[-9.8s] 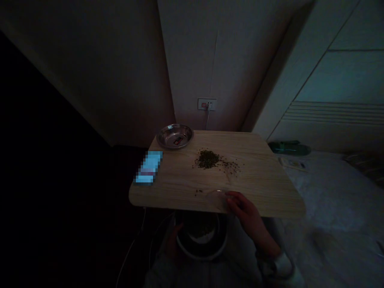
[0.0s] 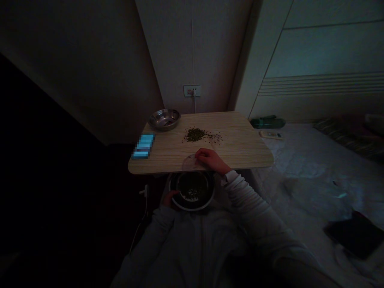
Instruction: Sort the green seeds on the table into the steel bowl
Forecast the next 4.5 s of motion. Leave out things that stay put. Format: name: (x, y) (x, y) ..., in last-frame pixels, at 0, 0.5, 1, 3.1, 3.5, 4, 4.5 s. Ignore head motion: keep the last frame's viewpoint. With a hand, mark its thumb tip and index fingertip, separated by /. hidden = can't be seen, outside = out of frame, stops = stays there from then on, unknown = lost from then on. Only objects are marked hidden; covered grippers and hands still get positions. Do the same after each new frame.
clear plastic scraper: (190, 162) (197, 151) (196, 153) (197, 157) (194, 158) stops
right hand: (198, 158)/(196, 158) (205, 151)/(202, 149) (205, 151)/(202, 150) (205, 153)/(202, 153) (203, 155)/(201, 154) (200, 159)/(197, 157) (203, 155)/(200, 155)

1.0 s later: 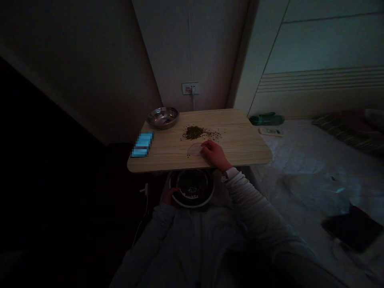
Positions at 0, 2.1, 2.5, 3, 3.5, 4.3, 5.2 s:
clear plastic scraper: (194, 150) (195, 154) (193, 155) (190, 157) (191, 157) (197, 148) (209, 134)
right hand: (204, 149)/(201, 147) (203, 151)/(201, 151) (202, 152)/(200, 152) (199, 157)/(196, 154) (201, 152)/(198, 152) (203, 151)/(205, 149) (216, 135)/(215, 134)

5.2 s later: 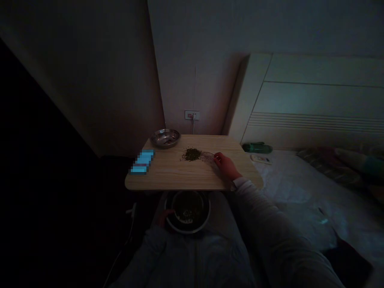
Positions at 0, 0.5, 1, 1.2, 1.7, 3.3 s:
clear plastic scraper: (208, 158) (193, 153) (187, 155) (186, 155) (186, 158) (186, 166)
right hand: (214, 159)/(212, 158) (196, 155)/(195, 155) (192, 156)/(189, 155) (191, 158)/(189, 156) (195, 161)/(191, 160) (196, 166)/(190, 164)

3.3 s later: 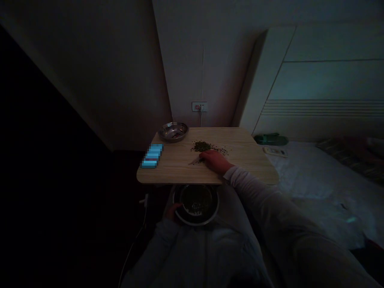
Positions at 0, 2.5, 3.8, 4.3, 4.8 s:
clear plastic scraper: (195, 160) (210, 168) (210, 169) (206, 167) (199, 172)
right hand: (205, 160)/(199, 158) (220, 168)/(215, 166) (220, 169)/(214, 166) (215, 167)/(211, 164) (208, 170)/(203, 168)

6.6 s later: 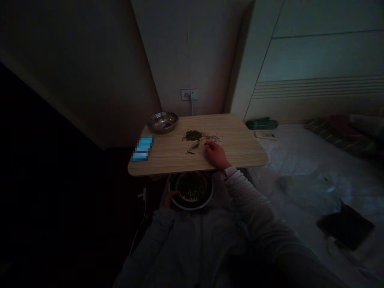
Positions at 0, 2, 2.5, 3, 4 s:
clear plastic scraper: (200, 148) (196, 154) (197, 153) (195, 160) (198, 155)
right hand: (207, 148)/(203, 145) (203, 150)/(201, 153) (203, 150)/(201, 153) (200, 154)/(198, 156) (205, 151)/(202, 152)

